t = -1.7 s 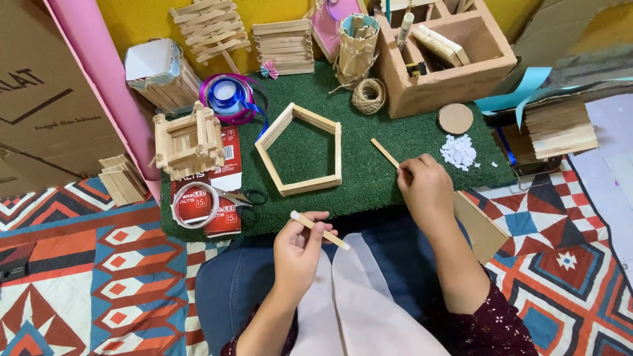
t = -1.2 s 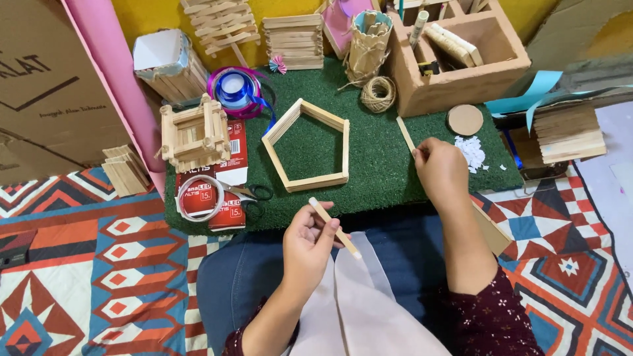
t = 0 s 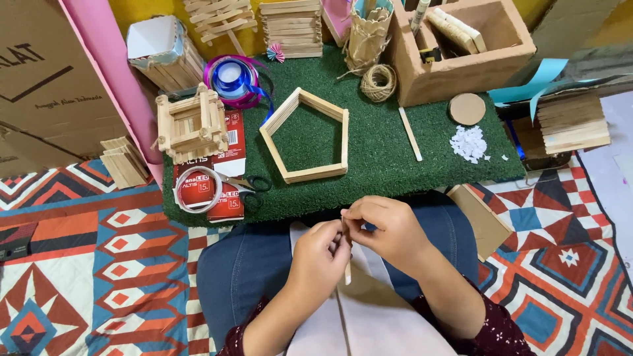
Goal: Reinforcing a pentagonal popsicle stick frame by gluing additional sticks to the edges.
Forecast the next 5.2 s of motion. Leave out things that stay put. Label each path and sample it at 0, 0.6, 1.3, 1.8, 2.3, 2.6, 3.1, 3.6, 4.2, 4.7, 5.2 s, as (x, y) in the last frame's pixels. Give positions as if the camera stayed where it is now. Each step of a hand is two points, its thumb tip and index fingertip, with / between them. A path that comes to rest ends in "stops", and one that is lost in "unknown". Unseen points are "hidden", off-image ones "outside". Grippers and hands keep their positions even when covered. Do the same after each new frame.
popsicle stick with taped ends: (346, 247) (347, 253) (347, 251) (351, 248) (338, 231) (331, 217) (319, 231) (325, 245) (328, 245) (323, 242) (321, 232)
left hand: (345, 244)/(348, 235) (347, 249)/(348, 246) (348, 242)/(352, 233) (354, 240)/(358, 230) (332, 218)/(337, 209) (323, 210)/(322, 201) (349, 229)/(347, 223) (351, 233)/(347, 234) (352, 232)/(348, 236) (348, 231)/(342, 233) (346, 224)/(341, 228)
right hand: (348, 227)/(349, 219) (350, 236)/(351, 224) (356, 231)/(354, 213) (370, 215)/(365, 212) (478, 142)/(473, 134) (405, 194)/(399, 188) (361, 234)/(356, 218) (355, 232)/(361, 218) (357, 231)/(362, 220) (356, 233)/(359, 219) (388, 213)/(386, 208)

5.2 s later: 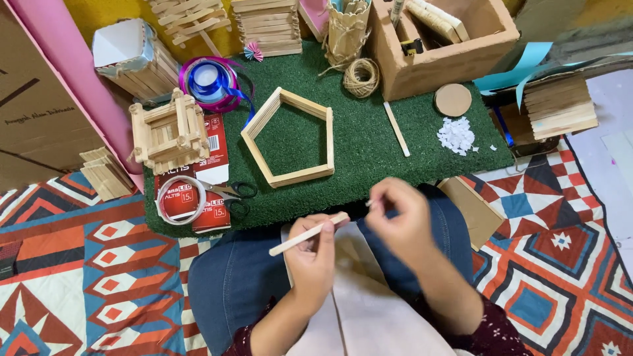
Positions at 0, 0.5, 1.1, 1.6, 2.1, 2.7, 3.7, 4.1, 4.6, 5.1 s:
popsicle stick with taped ends: (308, 234) (289, 210) (309, 186) (293, 162) (289, 166) stops
left hand: (332, 224)/(328, 229) (299, 219)/(298, 214) (291, 182)/(292, 176) (275, 165)/(272, 154) (262, 178)/(263, 167) (259, 174)/(264, 163) (257, 172)/(263, 163) (262, 173)/(266, 167) (262, 174)/(264, 165) (262, 173)/(265, 170)
right hand: (375, 209)/(372, 205) (466, 137)/(471, 134) (343, 187)/(334, 182) (324, 162)/(322, 157) stops

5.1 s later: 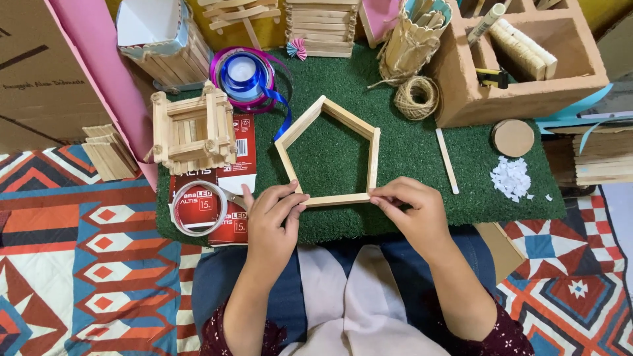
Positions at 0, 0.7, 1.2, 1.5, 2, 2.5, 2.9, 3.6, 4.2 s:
left hand: (304, 202)/(308, 199) (291, 210)/(305, 193) (302, 207)/(310, 198) (301, 218)/(318, 194) (306, 190)/(285, 174) (304, 188)/(285, 165) (310, 185)/(282, 162) (307, 184)/(295, 167) (304, 185)/(293, 166)
right hand: (374, 199)/(370, 194) (381, 199)/(373, 189) (369, 203)/(363, 194) (360, 209)/(356, 193) (370, 176)/(374, 169) (374, 175)/(391, 139) (376, 177)/(393, 142) (313, 209)/(326, 172) (315, 205)/(326, 170)

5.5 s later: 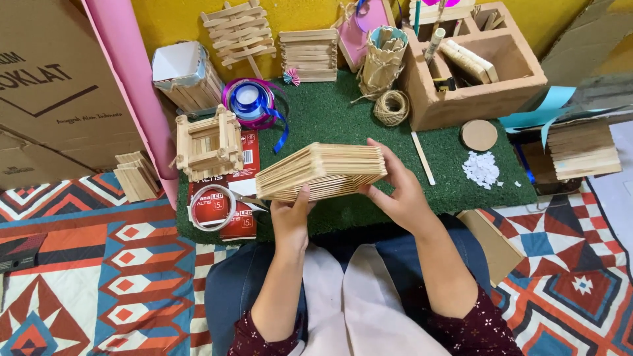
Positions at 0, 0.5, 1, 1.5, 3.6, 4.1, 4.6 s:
pentagonal popsicle stick frame: (321, 172) (330, 156) (319, 156) (322, 161) (329, 163) stops
small bunch of popsicle sticks: hidden hidden hidden hidden hidden outside (482, 126)
left hand: (307, 188)/(289, 180) (315, 209)/(304, 182) (309, 199)/(297, 192) (308, 200)/(300, 194) unknown
right hand: (360, 187)/(371, 141) (358, 210)/(360, 167) (358, 195)/(367, 163) (359, 192)/(366, 169) outside outside (486, 91)/(477, 90)

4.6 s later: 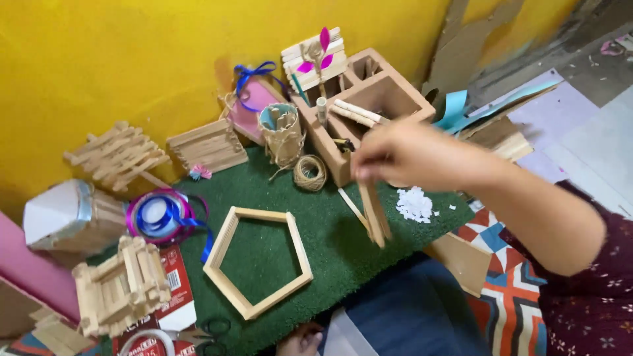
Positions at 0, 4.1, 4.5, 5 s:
small bunch of popsicle sticks: (373, 210) (346, 228) stops
plain popsicle stick: hidden (395, 99) (379, 195) (359, 222)
plain popsicle stick: hidden (399, 115) (391, 200) (381, 201)
right hand: (364, 175)/(356, 175) (428, 81)/(426, 78) (404, 174)/(397, 175) (390, 177)/(382, 170)

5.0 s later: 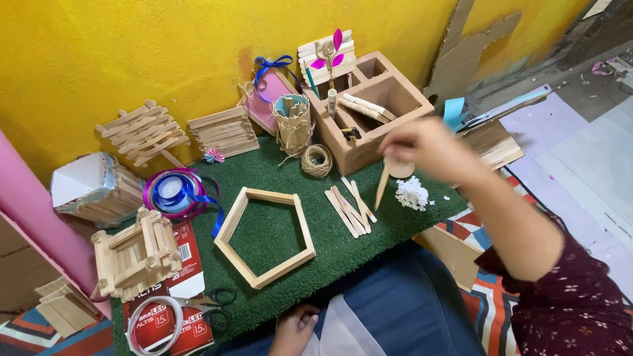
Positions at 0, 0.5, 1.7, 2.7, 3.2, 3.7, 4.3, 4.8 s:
plain popsicle stick: (382, 185) (385, 54) (379, 69) (364, 211) (351, 214) (351, 214) (351, 214) hidden
white tape roll: (154, 325) (154, 325) (154, 325) (154, 325) (154, 325) (158, 307) (152, 304) outside
left hand: (313, 320)/(316, 315) (313, 320)/(314, 314) (317, 321)/(316, 315) (310, 324)/(314, 319) (309, 338)/(315, 328) (167, 352)/(151, 340) (153, 345)/(151, 336) outside
right hand: (391, 157)/(384, 151) (405, 43)/(401, 40) (391, 45)/(390, 52) (386, 229)/(385, 225) (384, 242)/(381, 235) (363, 251)/(361, 244) (331, 292)/(323, 292) (346, 243)/(351, 227)

